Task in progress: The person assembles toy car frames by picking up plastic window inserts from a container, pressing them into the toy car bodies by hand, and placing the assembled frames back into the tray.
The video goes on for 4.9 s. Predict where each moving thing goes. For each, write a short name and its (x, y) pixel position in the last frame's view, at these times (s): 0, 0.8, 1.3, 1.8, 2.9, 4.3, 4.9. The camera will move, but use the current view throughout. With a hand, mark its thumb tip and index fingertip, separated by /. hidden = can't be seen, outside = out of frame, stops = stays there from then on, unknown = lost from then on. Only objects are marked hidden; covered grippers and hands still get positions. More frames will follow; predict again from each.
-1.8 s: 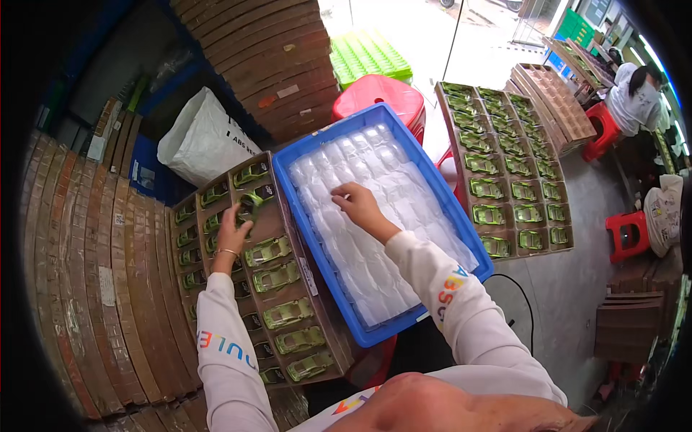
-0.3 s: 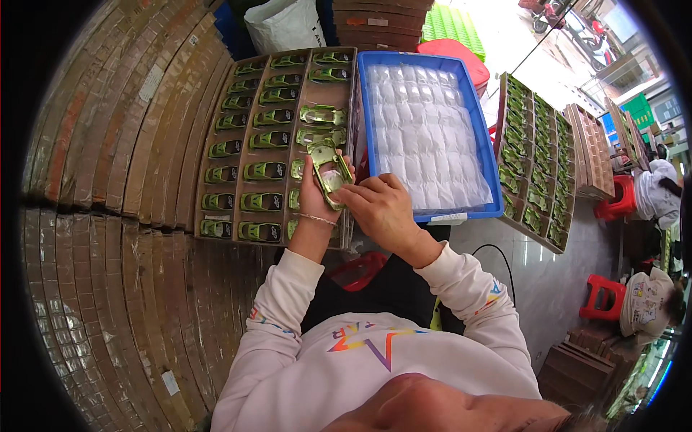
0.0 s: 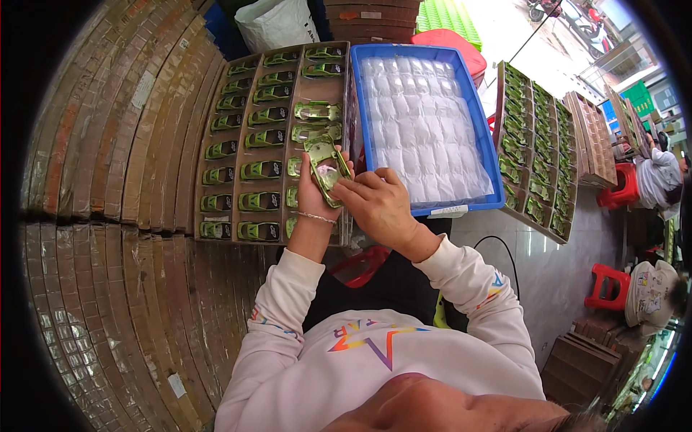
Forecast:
green toy car body: (328, 171) (326, 171) (329, 168) (328, 167) (323, 142) (348, 145) (325, 95)
clear plastic window insert: (330, 176) (328, 177) (330, 174) (330, 172) (325, 150) (346, 153) (319, 101)
left hand: (302, 154)/(337, 147) (301, 155)/(335, 148) (304, 153)/(339, 147) (307, 155)/(338, 151) (329, 165)/(335, 142) (347, 157)/(345, 147) (321, 99)/(316, 95)
right hand: (349, 202)/(341, 191) (348, 203)/(342, 193) (348, 200)/(343, 188) (346, 199)/(345, 193) (353, 188)/(337, 175) (353, 172)/(357, 164) (380, 157)/(380, 143)

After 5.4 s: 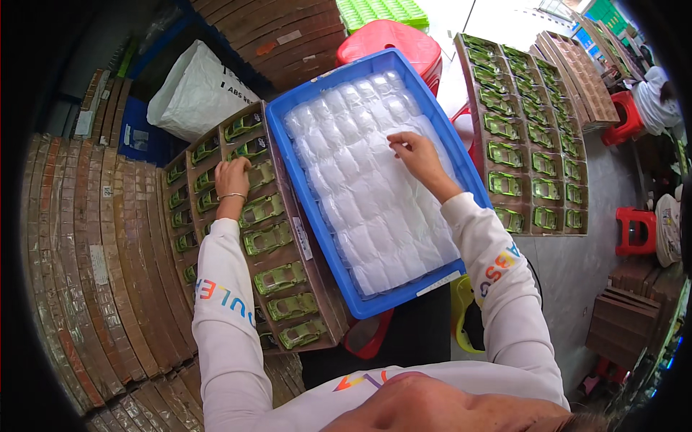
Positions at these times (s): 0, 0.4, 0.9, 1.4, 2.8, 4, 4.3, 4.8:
green toy car body: (249, 149) (253, 149) (250, 148) (222, 164) (298, 323) (306, 310) (306, 307) (306, 299)
clear plastic window insert: hidden (369, 122) (379, 140) (392, 199) (303, 331) (310, 312) (310, 308) (311, 300)
left hand: (244, 171)/(247, 167) (251, 160)/(252, 146) (249, 161)/(242, 140) (216, 162)/(217, 152) (274, 295)/(305, 285) (284, 292)/(315, 280) (285, 290)/(315, 279) (286, 283)/(311, 273)
right hand: (394, 146)/(389, 141) (363, 131)/(373, 117) (371, 146)/(379, 135) (388, 201)/(388, 191) (333, 343)/(320, 342) (339, 330)/(328, 327) (337, 328)/(328, 324) (341, 323)/(332, 317)

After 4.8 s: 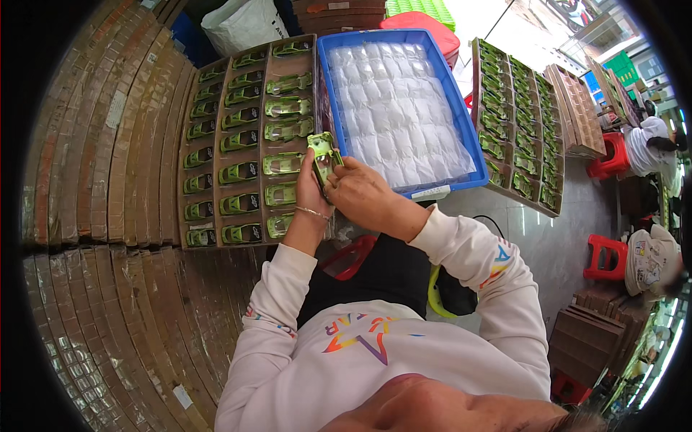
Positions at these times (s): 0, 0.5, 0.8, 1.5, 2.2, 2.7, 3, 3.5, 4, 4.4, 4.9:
green toy car body: (324, 160) (312, 149) (328, 154) (326, 140) (282, 86) (294, 62) stops
green toy car body: (292, 49) (292, 49) (292, 49) (292, 49) (292, 49) (292, 49) (292, 49) (297, 49) (272, 31) (317, 91) (337, 138)
clear plastic window insert: (325, 166) (314, 156) (328, 160) (323, 147) (275, 94) hidden hidden hidden hidden hidden hidden
left hand: (307, 149)/(331, 148) (317, 166)/(315, 146) (323, 167)/(321, 150) (324, 154)/(322, 144) (261, 95)/(261, 83) (274, 64)/(278, 61) (278, 65)/(284, 62) (284, 61)/(288, 47) (274, 43)/(259, 32) (298, 97)/(306, 90) (323, 146)/(328, 137)
right hand: (346, 196)/(338, 190) (336, 170)/(334, 154) (334, 168)/(333, 158) (337, 156)/(334, 142) (387, 150)/(387, 133) (409, 147)/(406, 136) (420, 134)/(416, 125) (429, 125)/(425, 119) (444, 108)/(442, 101) (433, 91)/(432, 84) (417, 79)/(424, 73)

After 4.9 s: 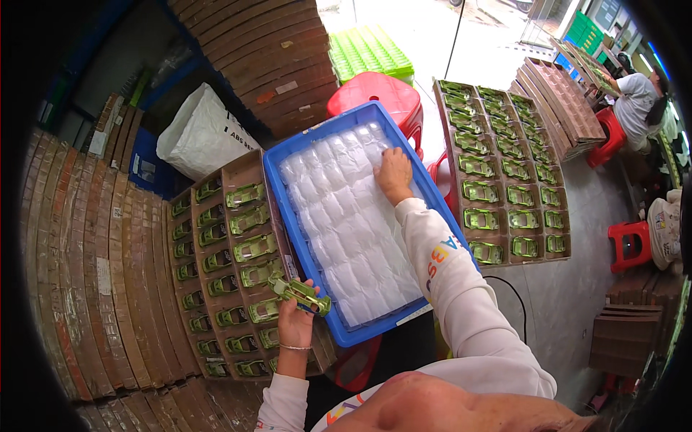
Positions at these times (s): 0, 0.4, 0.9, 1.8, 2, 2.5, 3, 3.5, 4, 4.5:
green toy car body: (299, 295) (299, 304) (301, 315) (286, 354) (287, 353) (289, 351) (293, 337) (282, 332) (285, 323) (296, 321)
clear plastic window insert: (381, 160) (374, 164) (325, 299) (292, 353) (293, 351) (296, 347) (300, 333) (290, 325) (292, 314) (301, 313)
left hand: (292, 300)/(297, 280) (283, 300)/(298, 283) (279, 301)/(307, 290) (264, 321)/(299, 311) (267, 321)/(301, 312) (269, 322)/(302, 312) (275, 317)/(302, 309) (275, 315)/(296, 306) (295, 322)/(289, 304) (302, 319)/(298, 305)
right hand: (380, 166)/(385, 156) (373, 175)/(375, 157) (336, 303)/(337, 297) (320, 368)/(306, 365) (319, 367)/(309, 362) (320, 363)/(313, 360) (321, 357)/(319, 354) (323, 349)/(308, 344) (307, 331)/(302, 316) (309, 322)/(311, 314)

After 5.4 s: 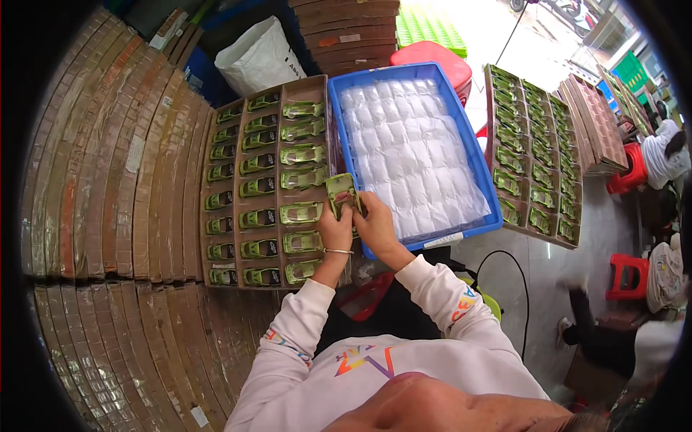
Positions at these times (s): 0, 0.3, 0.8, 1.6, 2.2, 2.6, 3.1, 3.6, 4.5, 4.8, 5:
green toy car body: (343, 194) (354, 173) (288, 100) (304, 91) stops
green toy car body: (262, 276) (262, 276) (262, 276) (262, 276) (262, 276) (262, 276) (267, 279) (266, 275) (285, 244) (295, 249) (307, 252)
clear plastic window insert: (344, 199) (354, 179) (282, 108) hidden hidden hidden hidden hidden hidden hidden hidden
clear plastic window insert: hidden hidden hidden hidden hidden hidden (452, 99) (404, 177) (331, 229) (308, 262) (306, 260)
left hand: (345, 204)/(341, 195) (354, 184)/(349, 178) (277, 107)/(273, 100) (282, 107)/(279, 98) (227, 240)/(227, 234) (248, 262)/(247, 250) (263, 286)/(262, 270) (265, 284)/(266, 267) (269, 252)/(283, 228) (274, 238)/(295, 220) (278, 232)/(306, 219)
right hand: (355, 210)/(352, 198) (362, 190)/(366, 176) (403, 174)/(402, 158) (440, 112)/(442, 106) (445, 95)/(445, 95) (447, 98)/(447, 100) (449, 100)/(456, 92) (410, 181)/(409, 168) (352, 232)/(346, 228) (333, 270)/(328, 260) (334, 278)/(324, 271)

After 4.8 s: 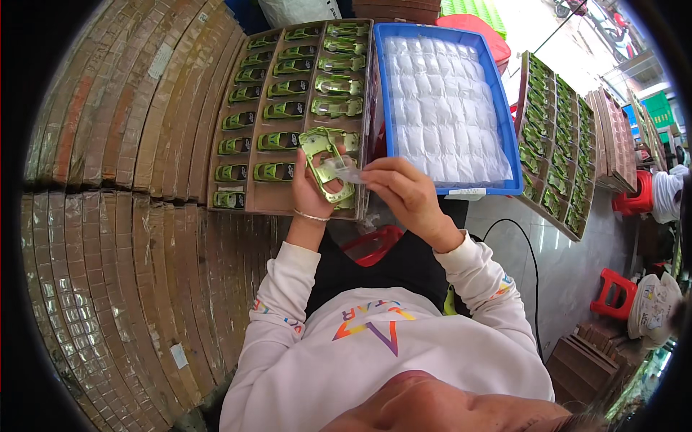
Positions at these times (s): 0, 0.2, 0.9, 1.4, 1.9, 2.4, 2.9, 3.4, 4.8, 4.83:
green toy car body: (325, 165) (336, 172) (341, 168) (340, 165) (343, 165) (344, 164) (344, 150) (338, 146) (331, 137) (331, 137)
clear plastic window insert: (346, 173) (340, 174) (341, 172) (341, 170) (344, 169) (344, 168) (344, 158) (339, 155) (331, 144) (331, 144)
left hand: (302, 154)/(327, 140) (305, 149)/(339, 140) (312, 147)/(345, 141) (313, 146)/(347, 140) (317, 146)/(349, 141) (322, 146)/(350, 141) (319, 137)/(350, 131) (313, 135)/(344, 128) (329, 156)/(333, 143) (329, 155)/(333, 143)
right hand: (371, 186)/(368, 174) (365, 199)/(357, 189) (367, 199)/(354, 185) (362, 198)/(355, 188) (365, 199)/(358, 187) (363, 196)/(356, 185) (365, 193)/(351, 173) (362, 189)/(352, 172) (355, 186)/(346, 167) (354, 186)/(346, 167)

